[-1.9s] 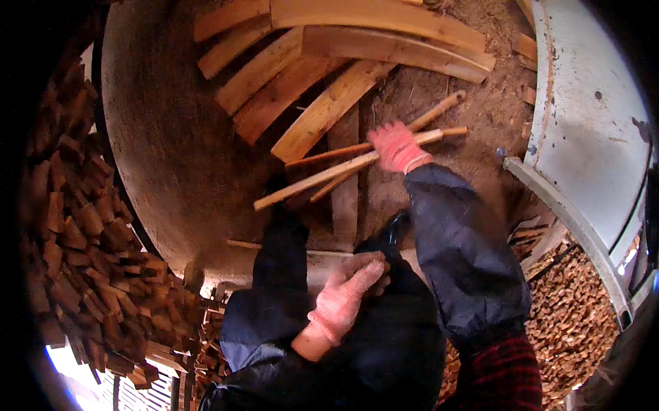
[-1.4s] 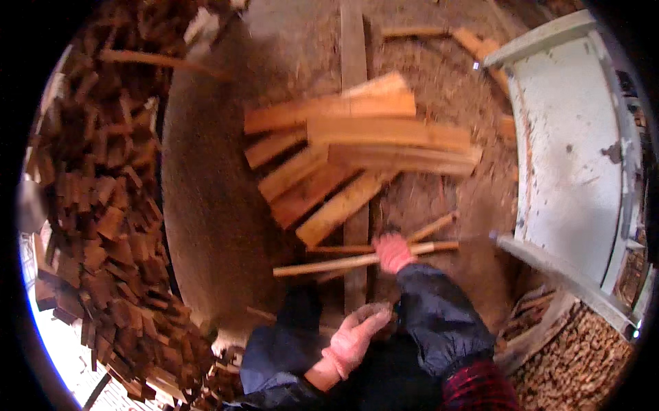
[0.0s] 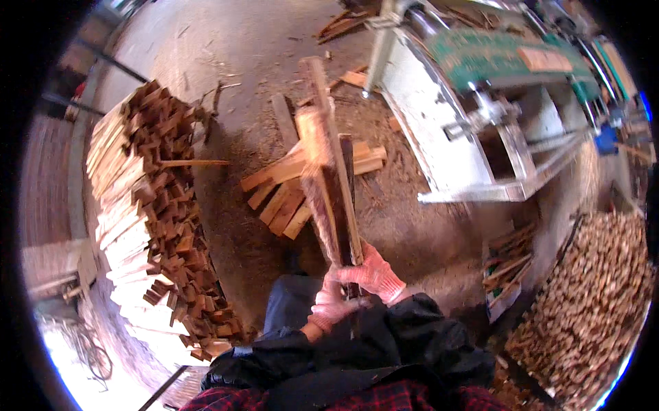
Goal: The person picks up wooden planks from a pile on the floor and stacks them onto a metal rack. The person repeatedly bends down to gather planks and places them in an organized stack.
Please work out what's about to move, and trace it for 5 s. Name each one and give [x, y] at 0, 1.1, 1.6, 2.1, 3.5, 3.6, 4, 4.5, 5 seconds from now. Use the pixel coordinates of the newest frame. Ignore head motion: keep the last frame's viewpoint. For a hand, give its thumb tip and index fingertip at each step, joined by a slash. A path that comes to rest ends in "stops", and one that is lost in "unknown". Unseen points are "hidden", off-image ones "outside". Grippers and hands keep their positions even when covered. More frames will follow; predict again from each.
bunch of thin wooden sticks: [332, 180] [290, 39] [284, 19] hidden hidden hidden hidden hidden hidden
large bundle of wooden planks: [293, 183] [293, 183] [293, 183] [293, 183] [321, 185] [322, 187] [313, 190] [328, 194] [318, 200]
left hand: [365, 300]/[342, 270] [218, 249]/[201, 235] [250, 257]/[235, 248] [283, 276]/[277, 273] [322, 198]/[316, 186] [322, 199]/[316, 187] [308, 210]/[304, 201] [323, 187]/[319, 179] [299, 211]/[297, 203]
right hand: [331, 274]/[335, 244] [265, 33]/[267, 37] [270, 188]/[276, 192] [311, 248]/[320, 251] [342, 189]/[337, 195] [340, 189]/[337, 195] [317, 197]/[317, 202] [337, 195]/[336, 198] [330, 212]/[330, 213]

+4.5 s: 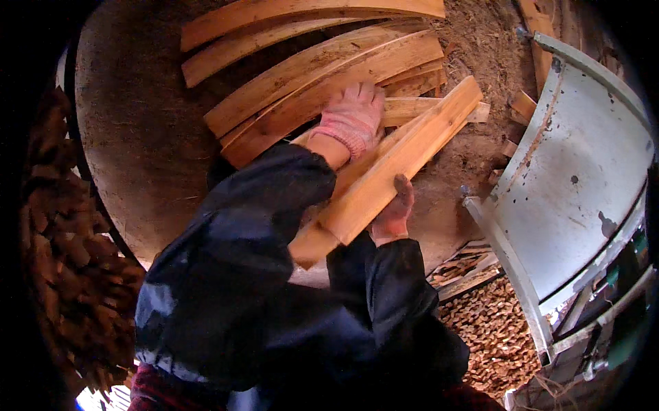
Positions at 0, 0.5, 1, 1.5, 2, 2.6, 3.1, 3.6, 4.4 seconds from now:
large bundle of wooden planks: [386, 159] [358, 153] [342, 136] [336, 142] [352, 114] [342, 131] [363, 168] hidden hidden
left hand: [379, 127]/[378, 102] [303, 153]/[304, 128] [303, 14]/[275, 7] [294, 59]/[284, 49] [322, 75]/[296, 60] [306, 112]/[312, 119] [298, 359]/[280, 199] unknown
right hand: [403, 178]/[385, 158] [366, 187]/[354, 170] [342, 158]/[327, 149] [368, 167]/[335, 151] [360, 164]/[340, 145] [376, 170]/[342, 154] [413, 265]/[384, 229] unknown

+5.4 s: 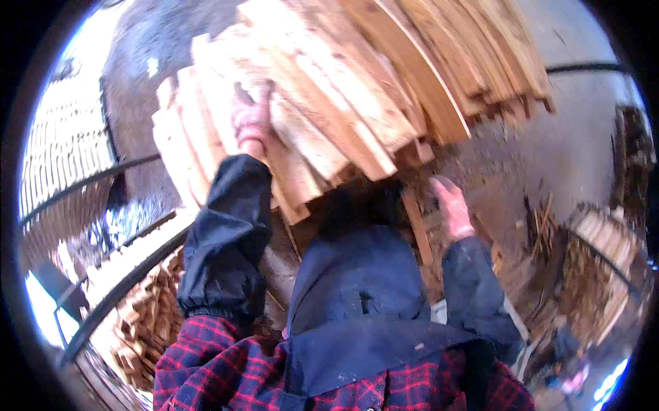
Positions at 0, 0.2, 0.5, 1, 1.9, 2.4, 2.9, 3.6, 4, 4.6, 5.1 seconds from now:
left hand: [270, 85]/[237, 85] [261, 55]/[247, 57] [321, 36]/[285, 17] [464, 88]/[448, 74] [548, 194]/[542, 191] [637, 226]/[633, 225] [613, 273]/[612, 274] [598, 286]/[595, 283] [593, 300]/[590, 296] [577, 330]/[576, 326] [568, 333]/[565, 328]
right hand: [436, 181]/[433, 178] [436, 182]/[440, 181] [434, 150]/[443, 139] [557, 265]/[560, 251] [595, 280]/[593, 270] [593, 279]/[589, 275] [578, 286]/[570, 284] [573, 282]/[563, 277] [570, 296]/[561, 294] [553, 328]/[545, 327] [543, 335]/[538, 333]

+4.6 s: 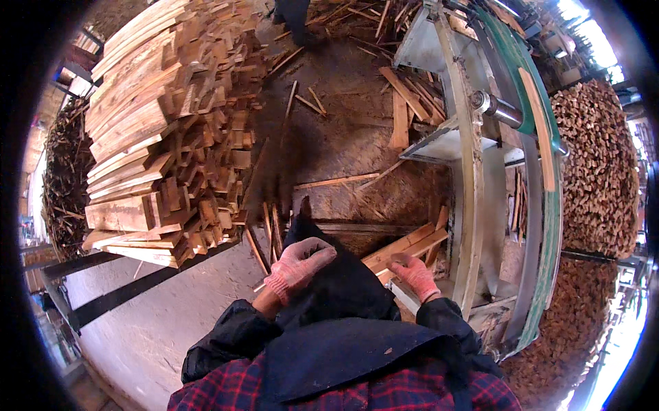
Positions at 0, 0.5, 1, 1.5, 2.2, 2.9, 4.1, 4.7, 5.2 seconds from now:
small bundle of wide planks: [402, 108] [402, 108] [402, 108] [402, 108] [402, 108] [399, 117] [377, 100] [338, 100] [327, 6]
left hand: [333, 253]/[332, 255] [321, 137]/[320, 148] [303, 70]/[308, 82] [308, 65]/[312, 75] [310, 103]/[310, 112] [355, 143]/[349, 145] [379, 115]/[374, 124] [338, 110]/[349, 117] [351, 36]/[326, 40]
right hand: [388, 268]/[394, 258] [385, 180]/[388, 183] [369, 116]/[374, 123] [389, 116]/[386, 122] [374, 132]/[383, 138] [418, 118]/[425, 110] [396, 128]/[391, 137] [367, 126]/[360, 131] [380, 48]/[369, 49]

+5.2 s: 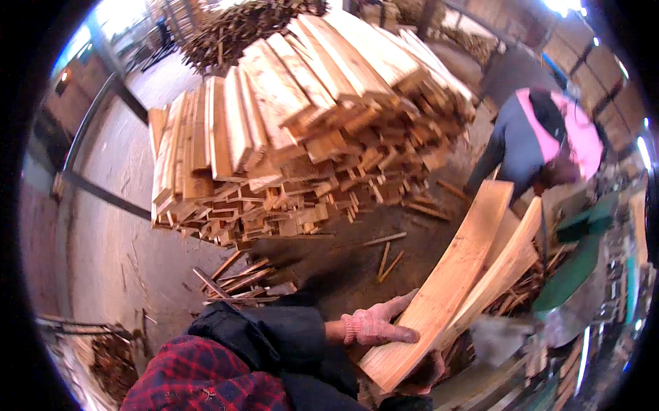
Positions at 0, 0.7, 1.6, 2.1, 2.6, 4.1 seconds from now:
small bundle of wide planks: [463, 277] [236, 90] hidden hidden hidden hidden
left hand: [416, 338]/[417, 293] [201, 144]/[190, 141] [243, 226]/[237, 229] [235, 325]/[237, 325] [275, 341]/[281, 344] [260, 348]/[253, 358]
right hand: [430, 354]/[434, 332] [217, 134]/[230, 98] [205, 148]/[199, 123] [228, 309]/[215, 300] [256, 320]/[253, 312] [254, 307]/[257, 305]

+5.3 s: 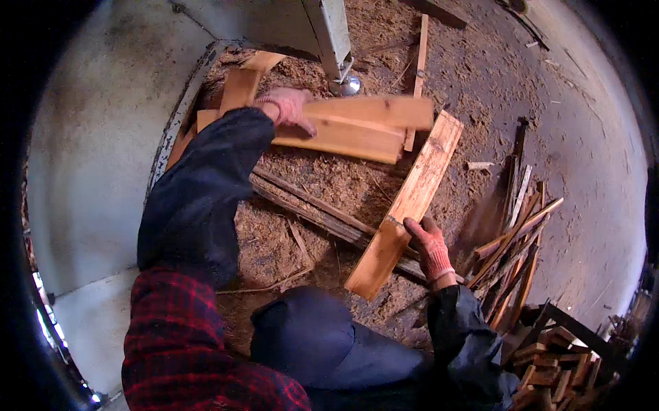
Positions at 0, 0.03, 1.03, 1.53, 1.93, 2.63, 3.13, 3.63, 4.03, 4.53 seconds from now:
wooden plank with a dark knot: [406, 206] [408, 207] [418, 238] [418, 238] [418, 238] [418, 238] [418, 238] hidden hidden hidden
pair of light wooden planks: [335, 125] [341, 135] [441, 191] [438, 176] [442, 184] [460, 220] [460, 220] hidden hidden hidden
long brown wooden plank: [239, 95] [239, 95] [384, 232] [367, 228] [363, 212] [432, 200] [432, 200] hidden hidden hidden
left hand: [311, 137]/[305, 107] [313, 145]/[308, 114] [421, 271]/[436, 232] [357, 249]/[343, 209] [351, 210]/[342, 170] [326, 173]/[308, 162] outside/[299, 387] unknown
right hand: [410, 219]/[408, 216] [410, 218]/[408, 215] [448, 199]/[432, 195] [448, 170]/[449, 165] [468, 162]/[466, 169] [491, 244]/[488, 235] unknown

